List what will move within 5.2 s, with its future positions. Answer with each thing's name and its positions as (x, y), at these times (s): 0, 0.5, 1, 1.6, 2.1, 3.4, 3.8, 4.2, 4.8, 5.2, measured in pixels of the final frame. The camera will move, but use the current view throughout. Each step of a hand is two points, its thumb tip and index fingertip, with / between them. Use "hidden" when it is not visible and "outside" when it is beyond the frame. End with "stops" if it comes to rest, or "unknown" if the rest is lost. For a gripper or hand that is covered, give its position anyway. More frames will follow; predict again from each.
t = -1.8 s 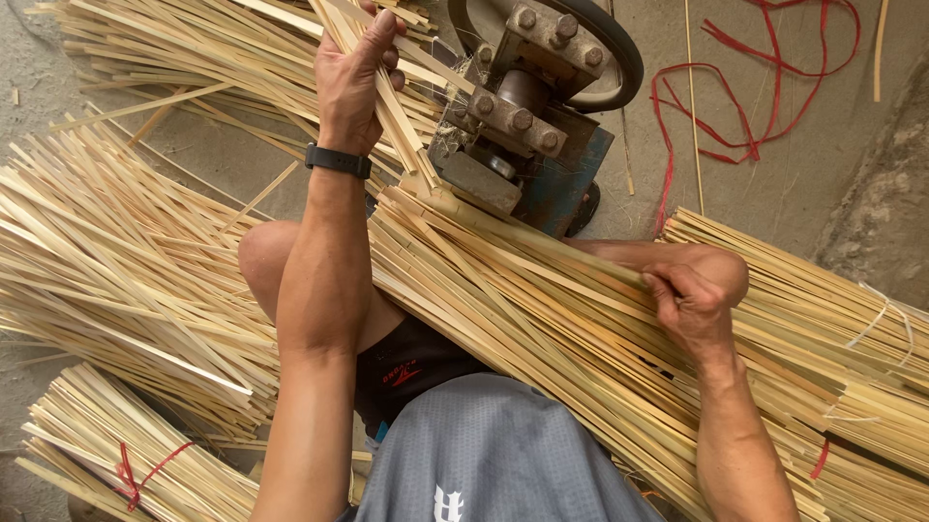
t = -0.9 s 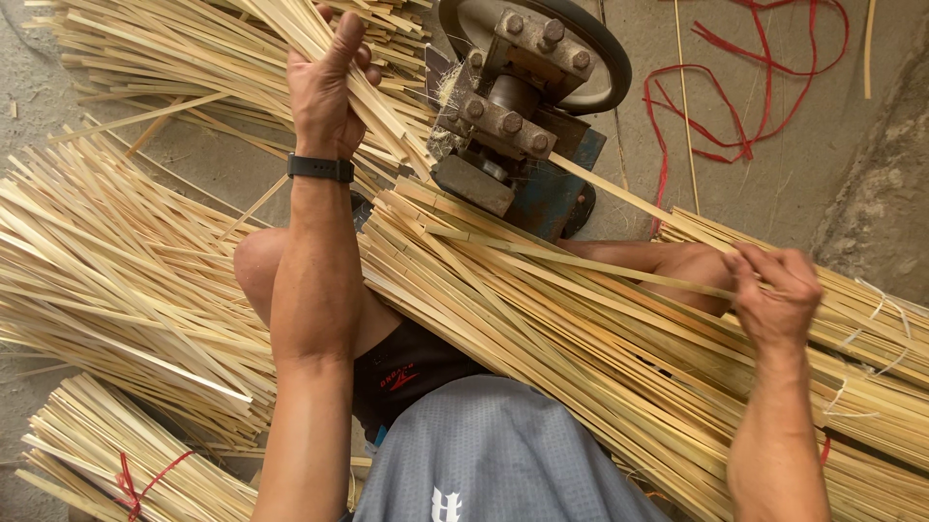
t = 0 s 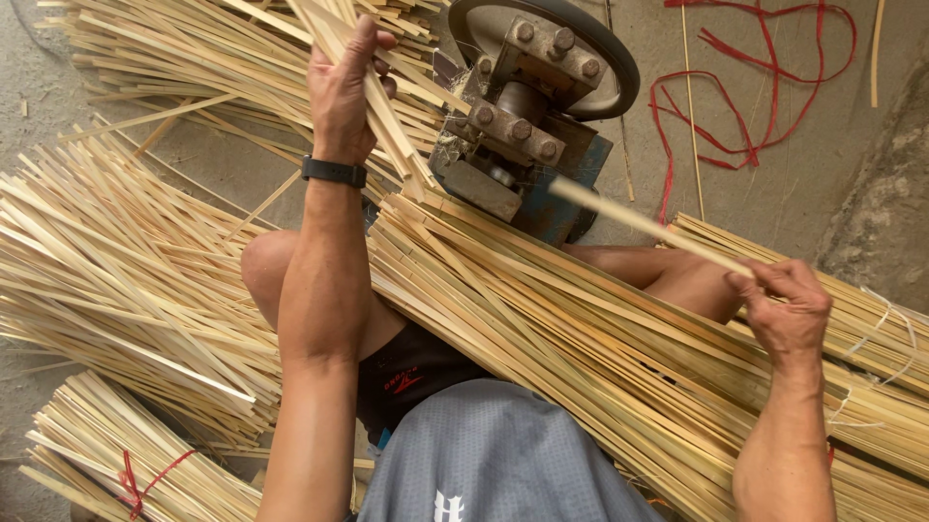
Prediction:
left hand: (363, 27)/(363, 23) (360, 30)/(348, 22) (390, 30)/(384, 24) (352, 17)/(355, 17) (392, 42)/(376, 36) (338, 25)/(329, 14) (397, 37)/(381, 23) (387, 35)/(373, 22) (340, 22)/(339, 15) (401, 45)/(385, 23)
right hand: (731, 276)/(740, 268) (648, 263)/(661, 250) (636, 287)/(649, 269) (707, 297)/(708, 285) (755, 277)/(760, 270) (717, 258)/(732, 248) (620, 302)/(629, 288) (671, 286)/(676, 280) (765, 293)/(772, 287) (691, 261)/(707, 248)

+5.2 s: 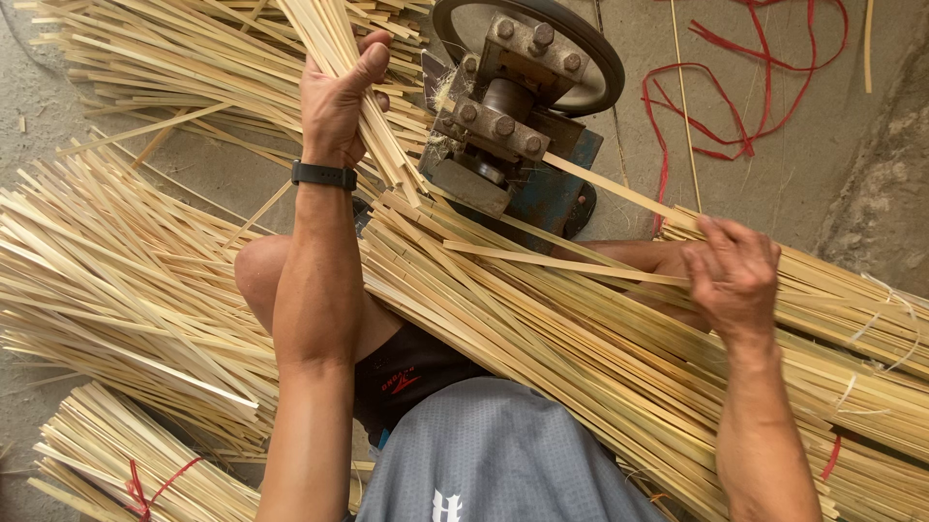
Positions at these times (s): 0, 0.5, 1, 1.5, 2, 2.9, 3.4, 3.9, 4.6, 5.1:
bunch of pale split bamboo strips: (354, 84) (358, 92) (337, 82) (355, 90) (361, 88) (357, 90) (356, 89) (326, 86) (358, 91) (342, 86)
left hand: (376, 53)/(361, 33) (367, 51)/(348, 35) (313, 28)/(318, 26) (357, 44)/(343, 32) (357, 41)/(347, 33) (371, 55)/(348, 32) (364, 48)/(347, 32) (305, 42)/(304, 45) (358, 51)/(340, 33) (326, 35)/(318, 29)
right hand: (682, 251)/(697, 237) (658, 277)/(658, 275) (737, 249)/(739, 248) (632, 268)/(634, 260) (660, 311)/(668, 300) (619, 255)/(623, 238) (682, 284)/(682, 272) (755, 259)/(761, 254) (617, 295)/(621, 289) (680, 288)/(681, 281)

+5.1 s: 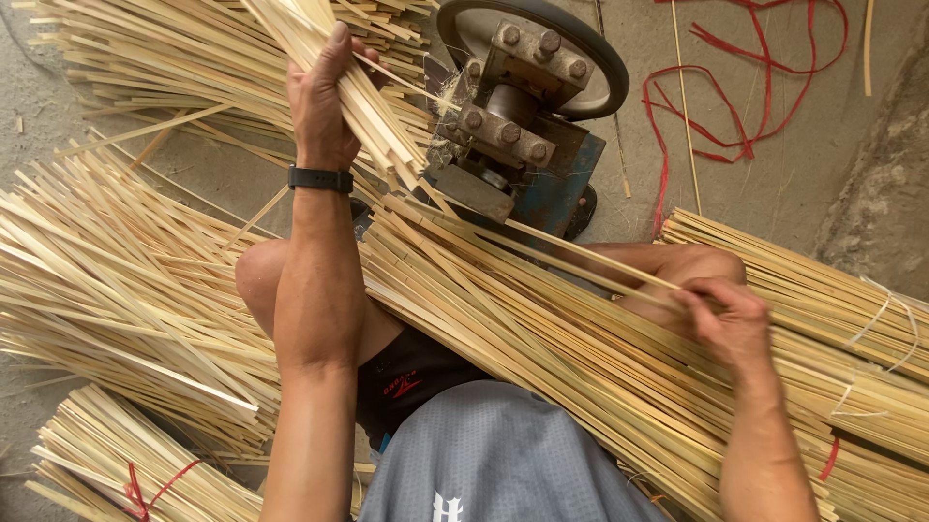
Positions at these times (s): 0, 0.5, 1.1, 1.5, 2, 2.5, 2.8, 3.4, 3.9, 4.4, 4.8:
bunch of pale split bamboo strips: (350, 84) (349, 82) (366, 88) (353, 88) (349, 88) (358, 89) (360, 102) (155, 173) (88, 323) hidden hidden
large loose bundle of bamboo strips: (581, 349) (581, 349) (581, 349) (581, 349) (581, 349) (581, 349) (581, 349) (535, 323) (528, 312) (570, 316) (572, 345)
left hand: (336, 32)/(327, 26) (356, 46)/(342, 34) (375, 53)/(346, 32) (343, 39)/(327, 29) (357, 52)/(332, 34) (372, 59)/(339, 25) (358, 55)/(339, 33) (108, 113)/(91, 119) (184, 350)/(142, 359) (427, 368)/(410, 330) (483, 319)/(481, 308)
right hand: (682, 294)/(682, 287) (748, 264)/(752, 271) (649, 296)/(647, 288) (764, 279)/(773, 283) (739, 251)/(745, 261) (680, 231)/(690, 219) (586, 286)/(584, 266) (562, 298)/(568, 274) (558, 293)/(560, 273) (581, 306)/(573, 285) (567, 366)/(541, 334)

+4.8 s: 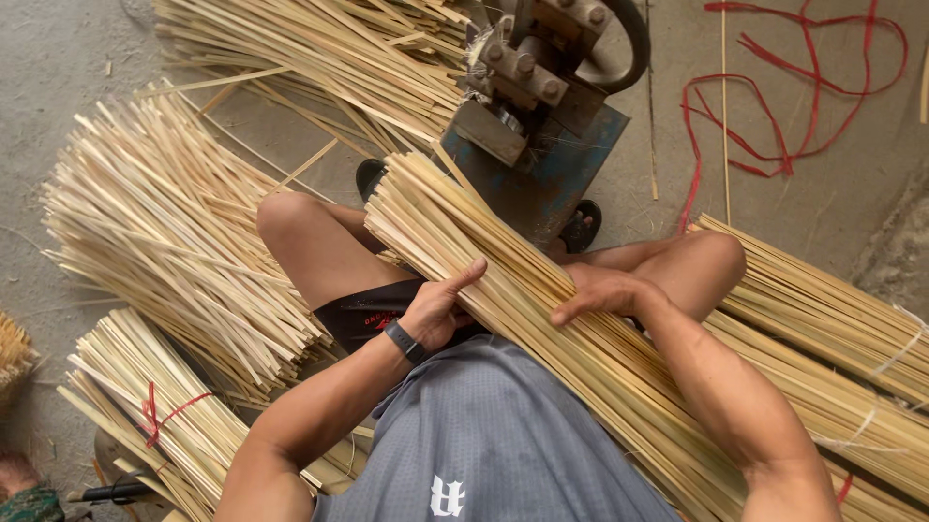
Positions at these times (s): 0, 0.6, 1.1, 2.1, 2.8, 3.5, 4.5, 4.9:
large loose bundle of bamboo strips: (566, 319) (606, 306) (612, 307) (627, 309) stops
small bunch of pale split bamboo strips: hidden hidden hidden (428, 30) outside (404, 5) (396, 3) (404, 4)
left hand: (477, 265)/(481, 267) (482, 269)/(488, 261) (449, 283)/(462, 288) (441, 50)/(417, 33) outside outside outside outside
right hand: (552, 322)/(535, 299) (582, 258)/(605, 211) (621, 228)/(631, 220) (706, 215)/(685, 202) (706, 175)/(716, 158) (632, 201)/(636, 198) (637, 222)/(646, 210) (656, 231)/(662, 227)

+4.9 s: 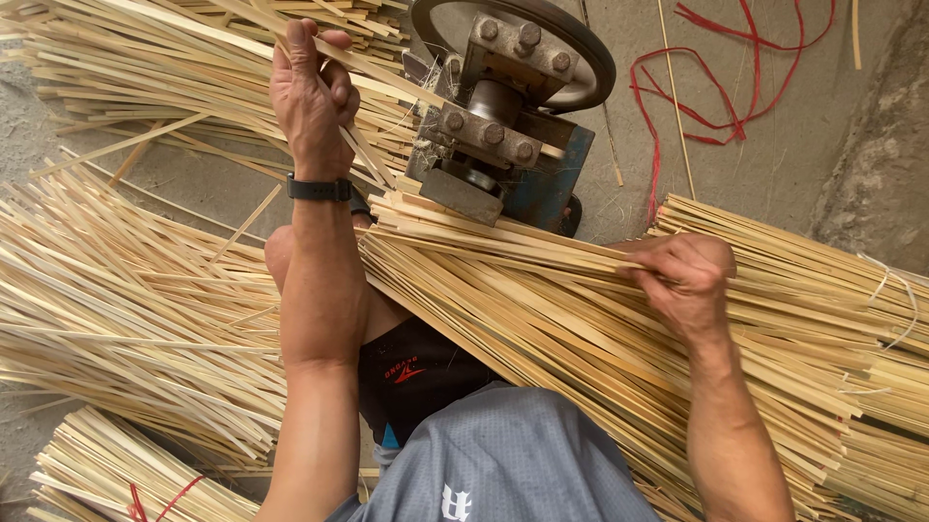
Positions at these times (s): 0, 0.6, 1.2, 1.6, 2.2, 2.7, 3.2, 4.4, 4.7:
left hand: (289, 31)/(316, 31) (246, 45)/(290, 29) (316, 29)/(329, 35) (290, 34)/(321, 31) (311, 41)/(317, 36) (311, 36)/(324, 36) (263, 41)/(293, 20) (308, 33)/(325, 31) (259, 40)/(291, 36)
right hand: (625, 266)/(630, 261) (713, 242)/(729, 243) (609, 242)/(610, 236) (755, 258)/(755, 267) (600, 244)/(605, 235) (713, 260)/(716, 253) (656, 230)/(662, 219) (640, 276)/(647, 272) (741, 261)/(757, 247)

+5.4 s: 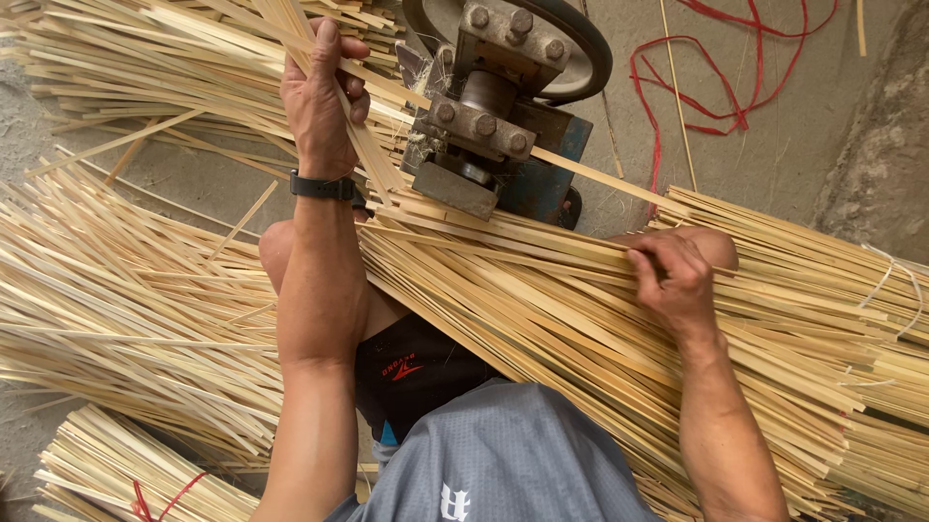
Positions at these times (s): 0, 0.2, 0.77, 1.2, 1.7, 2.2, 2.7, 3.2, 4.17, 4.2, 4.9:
small bunch of pale split bamboo strips: (328, 84) (323, 84) (285, 76) (330, 90) (291, 92) (311, 95) (325, 93) (279, 91) (317, 90) (314, 90) (330, 99)
left hand: (322, 31)/(331, 27) (309, 30)/(319, 28) (244, 38)/(272, 29) (323, 37)/(331, 35) (245, 34)/(269, 28) (283, 44)/(302, 44) (325, 42)/(329, 31) (217, 50)/(251, 35) (280, 31)/(304, 29) (273, 31)/(301, 29) (329, 45)/(329, 31)
right hand: (636, 249)/(636, 247) (704, 251)/(699, 247) (687, 223)/(692, 207) (624, 259)/(626, 251) (746, 263)/(753, 263) (698, 224)/(712, 212) (647, 253)/(647, 251) (764, 248)/(770, 246) (717, 258)/(722, 256) (727, 254)/(732, 253) (599, 280)/(607, 268)

